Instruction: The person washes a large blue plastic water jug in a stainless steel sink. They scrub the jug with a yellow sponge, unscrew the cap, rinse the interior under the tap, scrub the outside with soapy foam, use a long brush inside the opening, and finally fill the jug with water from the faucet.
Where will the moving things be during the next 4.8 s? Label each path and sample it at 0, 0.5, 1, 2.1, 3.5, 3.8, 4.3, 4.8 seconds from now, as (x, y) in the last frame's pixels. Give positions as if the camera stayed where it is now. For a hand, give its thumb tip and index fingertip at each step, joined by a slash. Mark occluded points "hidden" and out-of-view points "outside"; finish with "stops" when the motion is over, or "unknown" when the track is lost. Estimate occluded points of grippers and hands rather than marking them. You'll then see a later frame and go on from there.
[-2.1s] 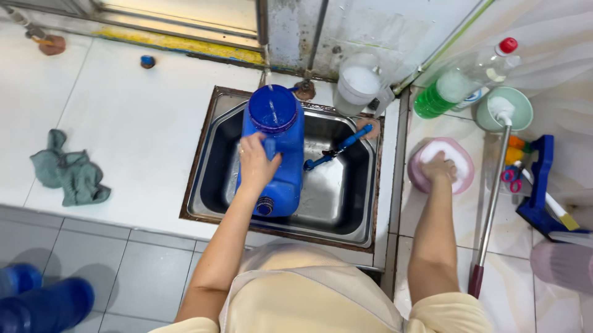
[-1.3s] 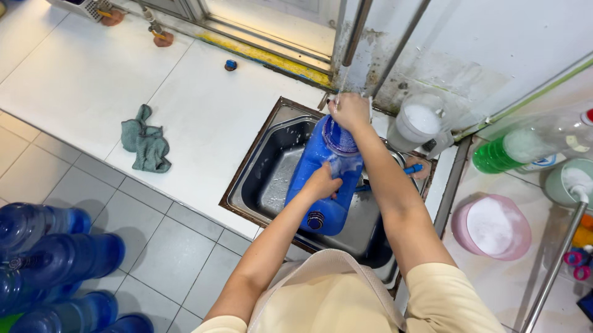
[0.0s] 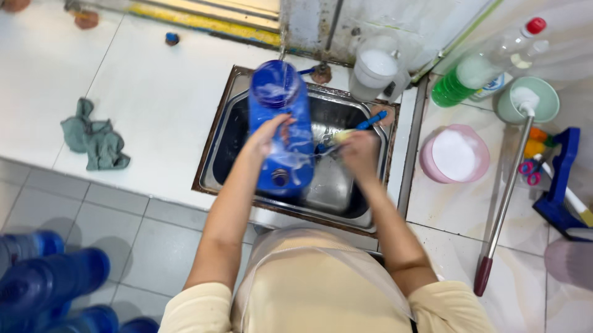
large blue plastic water jug: (281, 139) (252, 139) (247, 132) (255, 164) (231, 128) (224, 124) (208, 125) (210, 136)
round blue jug cap: (275, 82) (206, 84) (203, 89) (214, 150) (224, 160) (181, 155) (146, 167) (115, 125)
yellow sponge: (345, 137) (395, 142) (278, 94) (309, 144) (244, 124) (271, 155) (259, 99) (270, 95)
left hand: (287, 112)/(296, 121) (211, 123)/(196, 118) (206, 122)/(198, 122) (198, 141)/(190, 124) (214, 117)/(225, 111) (192, 95)/(193, 87) (177, 113)/(175, 104) (182, 114)/(183, 98)
right hand: (349, 149)/(347, 146) (388, 145)/(404, 129) (272, 94)/(277, 84) (313, 136)/(308, 131) (256, 132)/(256, 111) (259, 151)/(266, 137) (251, 111)/(257, 92) (277, 103)/(276, 85)

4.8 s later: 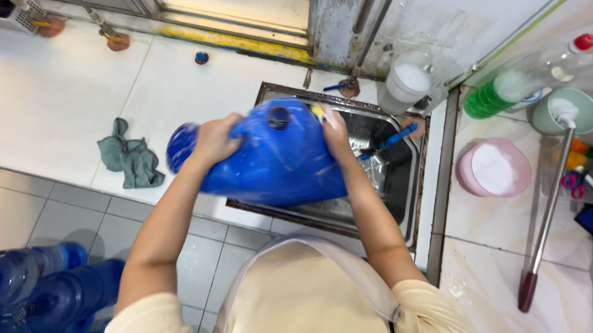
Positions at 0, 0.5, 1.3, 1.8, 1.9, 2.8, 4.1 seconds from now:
large blue plastic water jug: (273, 155) (304, 168) (325, 146) (322, 155) (322, 155) (325, 160) (346, 166)
round blue jug cap: (183, 148) (258, 135) (305, 100) (301, 106) (298, 106) (303, 110) (360, 119)
yellow sponge: (321, 113) (361, 142) (494, 171) stops
left hand: (242, 135)/(243, 120) (311, 155)/(318, 147) (334, 116)/(319, 82) (335, 110)/(326, 89) (332, 105)/(326, 91) (324, 72)/(334, 70) (306, 100)/(321, 106)
right hand: (327, 120)/(325, 103) (377, 121)/(369, 128) (326, 92)/(319, 77) (319, 76)/(319, 68) (315, 77)/(312, 73) (326, 70)/(308, 69) (338, 112)/(350, 84)

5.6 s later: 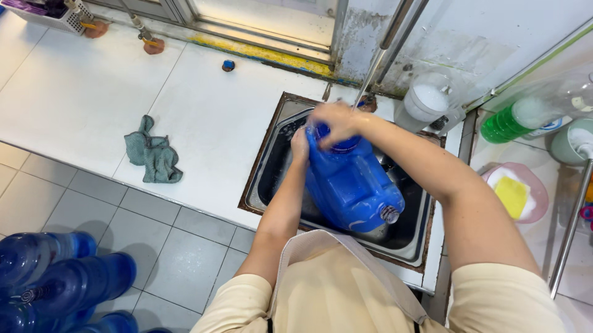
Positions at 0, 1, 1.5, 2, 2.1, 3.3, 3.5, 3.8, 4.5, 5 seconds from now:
large blue plastic water jug: (352, 180) (336, 173) (338, 172) (340, 178) (339, 177) (326, 167) (326, 166) (330, 165) (347, 176) (419, 185)
round blue jug cap: (337, 134) (333, 132) (346, 129) (355, 113) (340, 109) (170, 117) stops
left hand: (301, 123)/(310, 123) (352, 93)/(360, 83) (351, 117)/(346, 110) (358, 129)/(359, 126) (340, 129)/(338, 128) (183, 145)/(171, 135) (203, 153)/(189, 140) (270, 138)/(263, 121) (313, 128)/(318, 120) (351, 120)/(359, 112)
right hand: (321, 147)/(308, 119) (336, 159)/(332, 146) (355, 165)/(354, 154) (343, 128)/(344, 115) (335, 118)/(334, 101) (310, 141)/(327, 144) (309, 142)/(327, 146) (306, 145)/(322, 150) (333, 152)/(340, 154) (465, 157)/(472, 186)

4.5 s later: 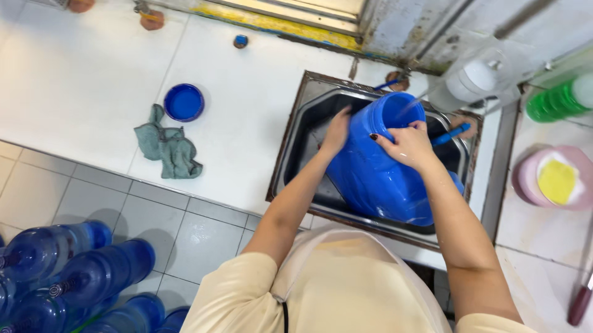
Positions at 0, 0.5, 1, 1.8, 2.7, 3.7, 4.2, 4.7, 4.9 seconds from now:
large blue plastic water jug: (389, 165) (480, 178) (501, 176) (493, 176) (484, 179) (495, 178) (499, 173) (495, 172) (495, 176)
left hand: (349, 112)/(351, 102) (396, 103)/(404, 93) (403, 109)/(396, 106) (377, 110)/(376, 96) (384, 118)/(392, 102) (391, 133)/(379, 131) (395, 124)/(392, 122) (390, 127)/(382, 129) (394, 124)/(380, 123)
right hand: (375, 140)/(382, 142) (553, 152)/(556, 183) outside (588, 137)/(590, 168) (572, 144)/(573, 169) outside/(592, 181) outside outside/(590, 166) outside

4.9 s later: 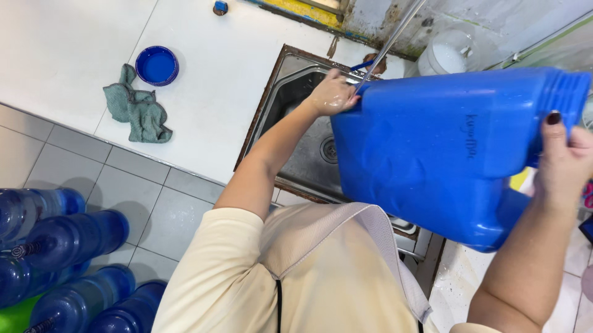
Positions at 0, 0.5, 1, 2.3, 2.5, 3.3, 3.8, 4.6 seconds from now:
large blue plastic water jug: (445, 153) (343, 124) (345, 121) (326, 106) (308, 101) (284, 117) (317, 143) (315, 152)
yellow sponge: (521, 179) (521, 179) (521, 179) (521, 179) (521, 179) (521, 179) (517, 167) (392, 150)
left hand: (359, 100)/(348, 99) (344, 100)/(342, 83) (371, 82)/(381, 73) (332, 53)/(340, 49) (303, 42)/(305, 23) (225, 85)/(215, 74) (267, 117)/(265, 109) (257, 133)/(256, 128)
right hand: (547, 124)/(539, 141) (333, 57)/(339, 69) (358, 79)/(354, 91) (326, 56)/(320, 68) (343, 64)/(337, 75) (560, 143)/(581, 134) (495, 180)/(501, 155) (375, 152)/(374, 138)

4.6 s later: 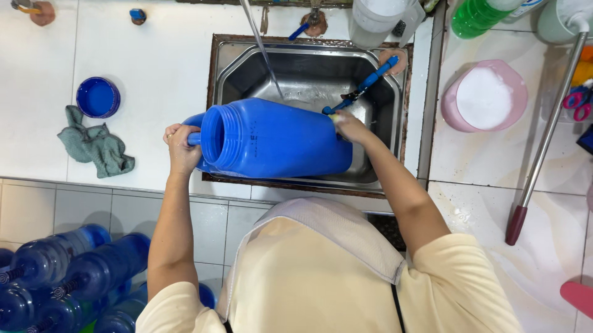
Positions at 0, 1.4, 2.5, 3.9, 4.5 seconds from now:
large blue plastic water jug: (271, 139) (271, 150) (213, 86) (167, 108) (163, 105)
yellow sponge: (335, 119) (338, 127) (468, 107) (486, 103) (486, 103)
left hand: (205, 138)/(202, 134) (209, 134)/(202, 139) (126, 66)/(105, 49) (82, 78)/(90, 73) (90, 85)/(98, 79)
right hand: (334, 121)/(331, 106) (338, 124)/(344, 118) (482, 74)/(487, 63) (248, 42)/(251, 60) (255, 37)/(256, 54)

